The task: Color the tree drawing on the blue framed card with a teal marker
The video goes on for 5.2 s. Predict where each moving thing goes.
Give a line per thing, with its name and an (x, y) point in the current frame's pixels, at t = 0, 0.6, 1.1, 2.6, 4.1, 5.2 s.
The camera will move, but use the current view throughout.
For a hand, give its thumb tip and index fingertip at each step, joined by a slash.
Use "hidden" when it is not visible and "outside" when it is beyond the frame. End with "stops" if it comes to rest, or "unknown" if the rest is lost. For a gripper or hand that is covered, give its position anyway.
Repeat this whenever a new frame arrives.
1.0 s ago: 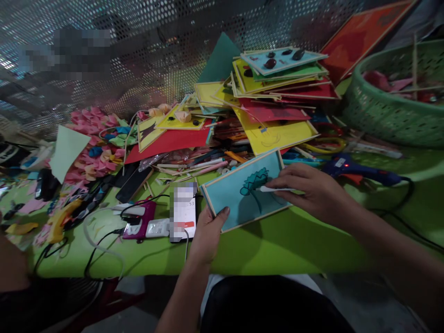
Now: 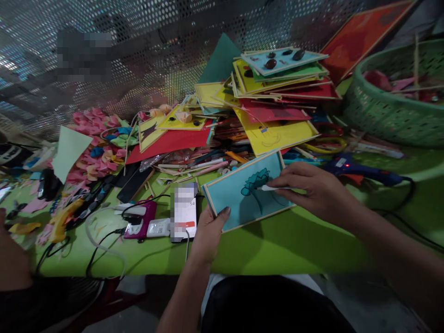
white marker with teal end: (283, 189) (281, 189) (285, 199) (283, 209) (284, 203) (283, 204)
right hand: (279, 189)/(269, 189) (277, 189)/(267, 189) (277, 197)/(271, 200) (279, 207)/(273, 211) (280, 201)/(274, 205) (278, 203)/(272, 206)

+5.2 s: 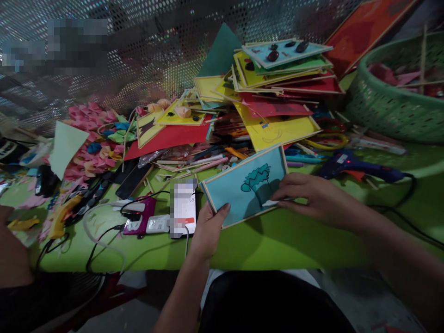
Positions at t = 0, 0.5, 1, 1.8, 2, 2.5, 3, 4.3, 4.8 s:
white marker with teal end: (282, 201) (282, 199) (283, 196) (285, 188) (283, 182) stops
right hand: (277, 200)/(272, 202) (278, 197)/(272, 200) (278, 194)/(272, 197) (276, 186)/(269, 189) (278, 183)/(269, 184) (278, 187)/(269, 189) (280, 185)/(268, 188) stops

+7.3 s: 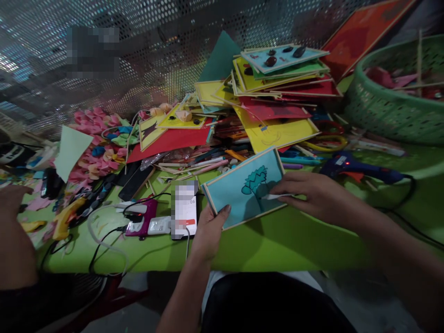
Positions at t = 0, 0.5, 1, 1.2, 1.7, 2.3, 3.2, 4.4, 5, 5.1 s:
blue framed card with tree drawing: (246, 189) (247, 190) (248, 189) (246, 190) (247, 189) (250, 189) (257, 206) (251, 210) stops
white marker with teal end: (284, 195) (286, 197) (288, 190) (286, 196) (304, 180) (323, 183) (339, 183) (246, 219) (213, 221) (213, 220)
left hand: (231, 204)/(230, 193) (231, 204)/(230, 193) (231, 204)/(230, 192) (232, 204)/(228, 191) (231, 204)/(226, 190) (230, 204)/(228, 192) (227, 212)/(211, 188) (252, 223)/(263, 213) (220, 223)/(224, 227) (220, 223)/(224, 227)
right hand: (279, 196)/(270, 198) (279, 196)/(270, 197) (280, 191)/(272, 192) (279, 194)/(271, 196) (307, 186)/(298, 187) (320, 190)/(308, 173) (326, 185)/(325, 177) (270, 239)/(242, 216) (247, 162)/(243, 162) (243, 161)/(240, 161)

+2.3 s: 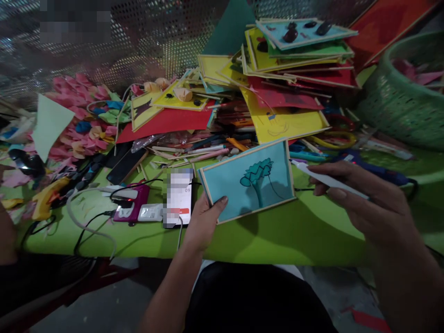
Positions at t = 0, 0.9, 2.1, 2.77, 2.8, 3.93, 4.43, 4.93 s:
blue framed card with tree drawing: (248, 181) (254, 199) (248, 203) stops
white marker with teal end: (331, 181) (350, 182) (245, 213) (208, 211) (208, 211) (189, 212) (215, 218) (199, 223)
dark blue marker: hidden hidden hidden hidden hidden (208, 160) (246, 203) (277, 199)
left hand: (227, 196)/(225, 183) (223, 204)/(208, 178) (251, 218)/(263, 207) (215, 214)/(219, 219) (215, 215)/(219, 219) (197, 205)/(205, 199) (226, 215)/(231, 206) (215, 216)/(224, 227)
right hand: (327, 188)/(316, 169) (334, 183)/(334, 175) (267, 234)/(243, 212) (249, 152)/(244, 152) (245, 151)/(241, 151) (213, 163)/(212, 158) (243, 203)/(249, 196) unknown

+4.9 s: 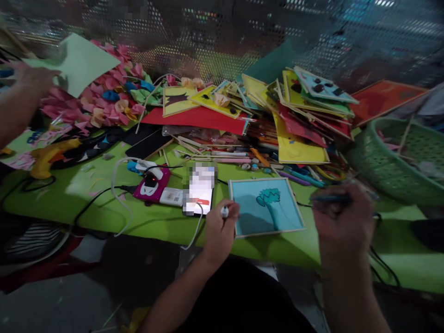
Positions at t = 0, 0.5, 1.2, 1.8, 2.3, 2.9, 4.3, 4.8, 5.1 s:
white marker with teal end: (225, 213) (251, 264) (256, 269) (225, 220) (225, 208) (227, 211) (231, 221) stops
dark blue marker: (300, 203) (321, 205) (319, 198) (303, 194) (280, 200) (267, 207) (236, 145) hidden hidden
left hand: (246, 208)/(246, 221) (261, 250)/(261, 249) (267, 261)/(262, 253) (239, 214)/(247, 220) (240, 205)/(236, 210) (240, 207)/(237, 214) (239, 213)/(241, 199) (241, 215)/(245, 203) (239, 211)/(245, 201)

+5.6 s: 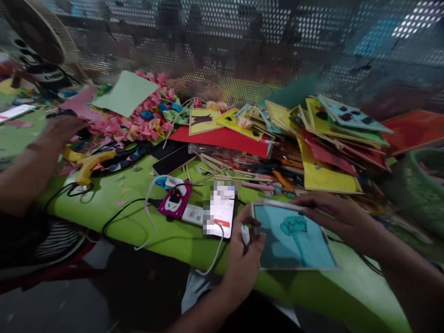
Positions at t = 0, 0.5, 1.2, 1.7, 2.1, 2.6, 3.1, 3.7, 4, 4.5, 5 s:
white marker with teal end: (246, 236) (270, 259) (285, 316) (293, 330) (294, 331) (293, 329) (293, 330) (292, 327) (292, 325) stops
white marker with teal end: (283, 205) (318, 251) (376, 254) (350, 272) (340, 272) (341, 272) (354, 272) (360, 270) (371, 271) (383, 272) (383, 272)
left hand: (264, 232)/(252, 211) (283, 252)/(279, 259) (301, 298)/(293, 292) (308, 311)/(290, 297) (310, 312)/(291, 296) (307, 308)/(291, 297) (307, 309)/(290, 297) (307, 307)/(290, 297) (307, 306)/(290, 296) stops
right hand: (300, 211)/(289, 207) (325, 245)/(311, 248) (392, 250)/(363, 248) (335, 265)/(338, 268) (324, 264)/(327, 269) (325, 265)/(329, 271) (334, 264)/(339, 270) (339, 263)/(345, 269) (352, 263)/(359, 269) (362, 263)/(368, 270) (362, 264)/(368, 270)

